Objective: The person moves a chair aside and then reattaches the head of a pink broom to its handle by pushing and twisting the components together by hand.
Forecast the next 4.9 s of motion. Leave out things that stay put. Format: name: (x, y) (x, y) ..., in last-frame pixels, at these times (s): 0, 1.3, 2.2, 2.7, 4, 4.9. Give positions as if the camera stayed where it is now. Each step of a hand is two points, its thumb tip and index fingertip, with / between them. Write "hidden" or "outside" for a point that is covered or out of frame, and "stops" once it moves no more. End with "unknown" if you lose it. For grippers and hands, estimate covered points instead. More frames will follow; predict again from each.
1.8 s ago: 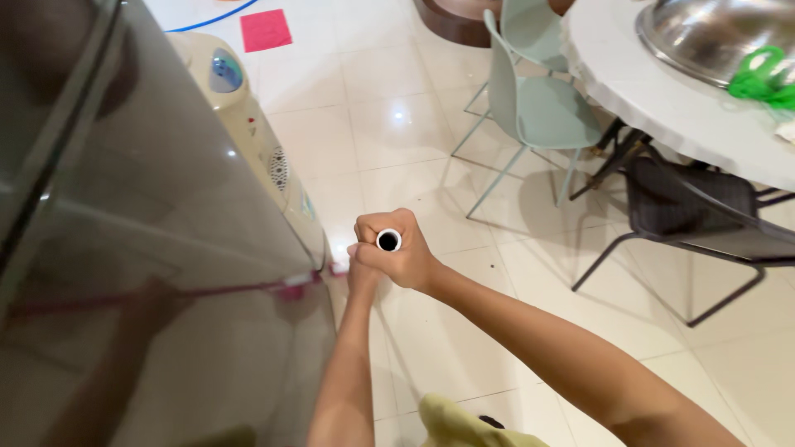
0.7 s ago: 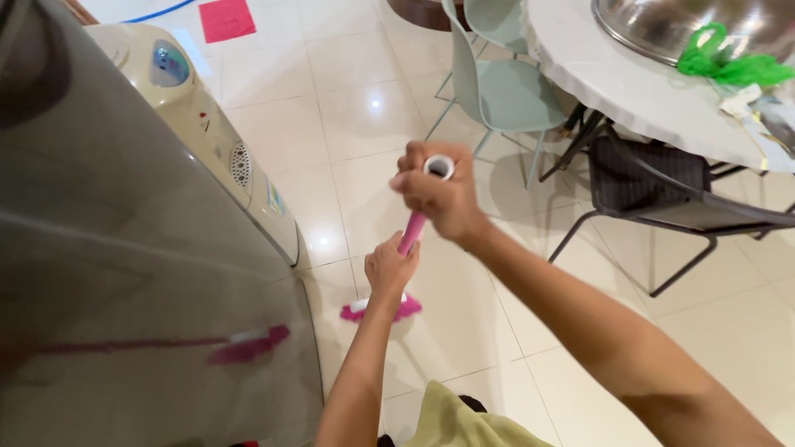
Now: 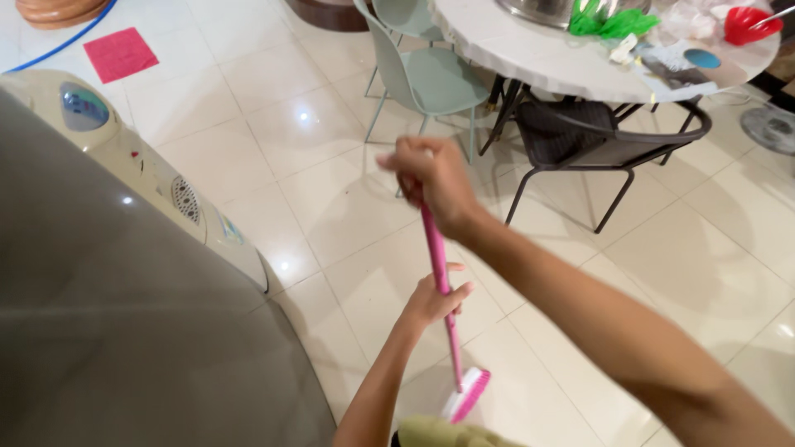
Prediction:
pink broom: (442, 279) (554, 229) (669, 246) (574, 231) (704, 230) (653, 114)
left hand: (473, 286)/(463, 274) (548, 248)/(547, 235) (659, 264)/(655, 251) (543, 247)/(549, 230) (692, 256)/(685, 246) (654, 158)/(642, 146)
right hand: (384, 161)/(418, 175) (607, 143)/(624, 162) (747, 142)/(786, 165) (720, 172)/(739, 201) outside outside

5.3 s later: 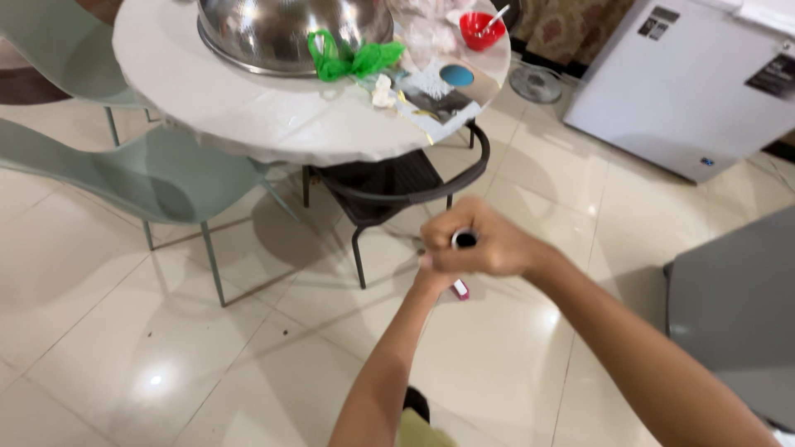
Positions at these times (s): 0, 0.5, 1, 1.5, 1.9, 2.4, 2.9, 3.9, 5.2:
pink broom: (460, 248) (473, 220) (458, 228) (496, 220) (516, 212) (549, 250) (502, 257) (507, 276) (617, 335)
left hand: (471, 254)/(469, 253) (470, 232)/(468, 231) (460, 234)/(453, 232) (492, 248)/(490, 248) (519, 222)/(501, 232) (530, 265)/(516, 270) (486, 257)/(477, 253) (487, 273)/(475, 270) (587, 342)/(580, 345)
right hand: (431, 261)/(473, 247) (515, 163)/(557, 169) (461, 232)/(488, 218) (574, 198)/(606, 179) (595, 118)/(608, 146) (718, 221)/(725, 252) (552, 301)/(571, 314) (565, 303)/(580, 315) (763, 391)/(781, 410)

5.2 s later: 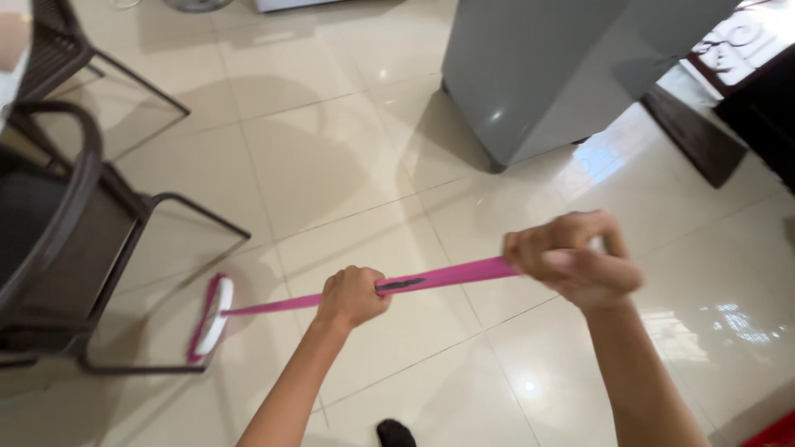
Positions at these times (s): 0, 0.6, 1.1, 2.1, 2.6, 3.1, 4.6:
pink broom: (388, 286) (259, 282) (269, 293) outside outside outside hidden
left hand: (384, 294)/(381, 304) (272, 270)/(258, 266) (288, 294)/(275, 296) outside (6, 430)/outside outside unknown
right hand: (565, 261)/(596, 268) (283, 342)/(306, 346) (314, 309)/(366, 345) unknown

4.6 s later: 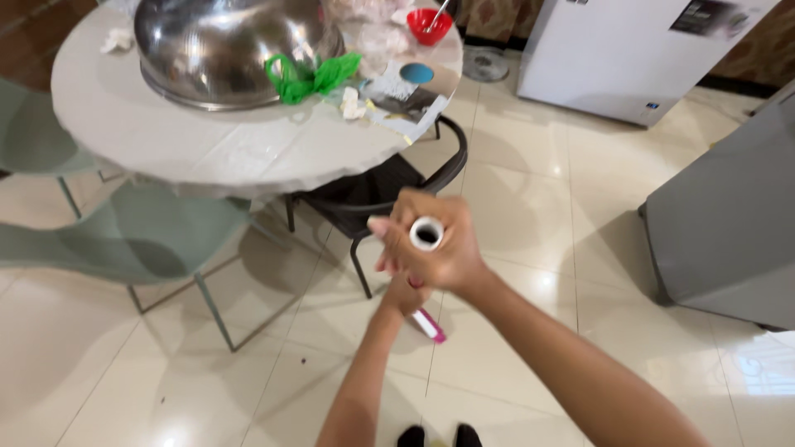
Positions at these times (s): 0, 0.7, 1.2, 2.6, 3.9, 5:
pink broom: (415, 282) (272, 262) (275, 288) (252, 281) (409, 264) (222, 331)
left hand: (438, 261)/(435, 248) (318, 252)/(307, 272) (293, 250)/(306, 248) (304, 268)/(289, 287) (441, 259)/(442, 257) (284, 315)/(268, 327)
right hand: (376, 218)/(412, 241) (213, 193)/(255, 213) (203, 314)/(232, 305) (134, 227)/(194, 241) (340, 207)/(369, 225) (133, 261)/(182, 272)

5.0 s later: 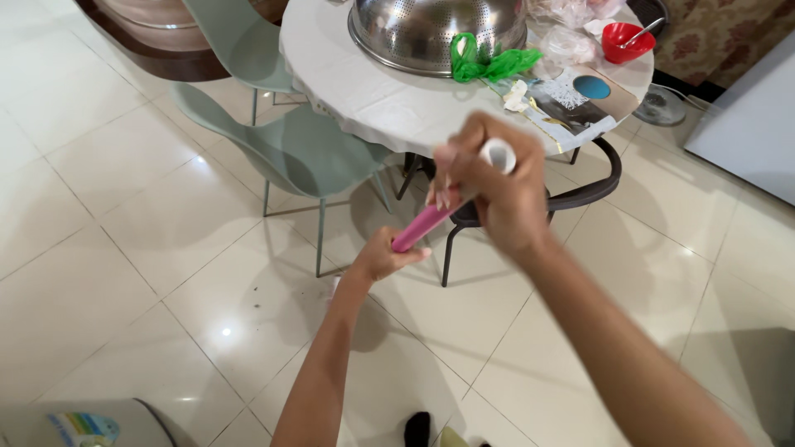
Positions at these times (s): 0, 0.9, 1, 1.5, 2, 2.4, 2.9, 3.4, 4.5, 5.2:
pink broom: (406, 240) (332, 249) (305, 261) (235, 355) (172, 326) (161, 422) (94, 415) outside outside outside
left hand: (424, 256)/(406, 261) (361, 241)/(359, 242) (346, 245)/(327, 265) (297, 334)/(273, 361) (227, 295)/(227, 308) (228, 373)/(223, 406) (173, 341)/(163, 380) (217, 410)/(216, 410) outside outside
right hand: (447, 141)/(473, 163) (335, 163)/(372, 192) (226, 152)/(277, 174) (52, 295)/(128, 303) outside/(40, 281) outside outside outside outside outside

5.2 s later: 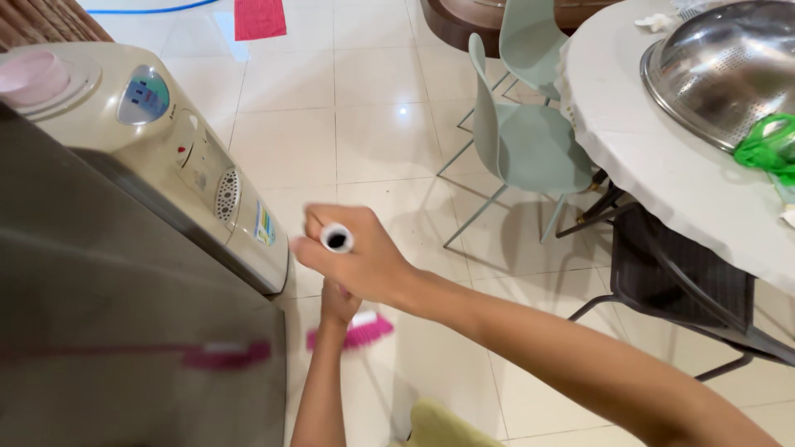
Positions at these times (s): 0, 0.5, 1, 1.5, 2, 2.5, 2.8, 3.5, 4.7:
pink broom: (339, 279) (430, 259) (448, 265) (589, 293) (560, 257) (664, 258) (595, 232) (605, 210) outside
left hand: (364, 270)/(360, 272) (438, 255)/(427, 273) (452, 258)/(442, 255) (596, 295)/(569, 306) (545, 247)/(533, 254) (655, 280)/(630, 291) (586, 249)/(569, 258) (610, 234)/(601, 239) outside
right hand: (296, 238)/(329, 247) (400, 121)/(445, 146) (470, 274)/(499, 277) (607, 158)/(639, 170) (657, 250)/(683, 262) (749, 130)/(776, 152) (688, 160)/(708, 177) (620, 181)/(657, 181) outside

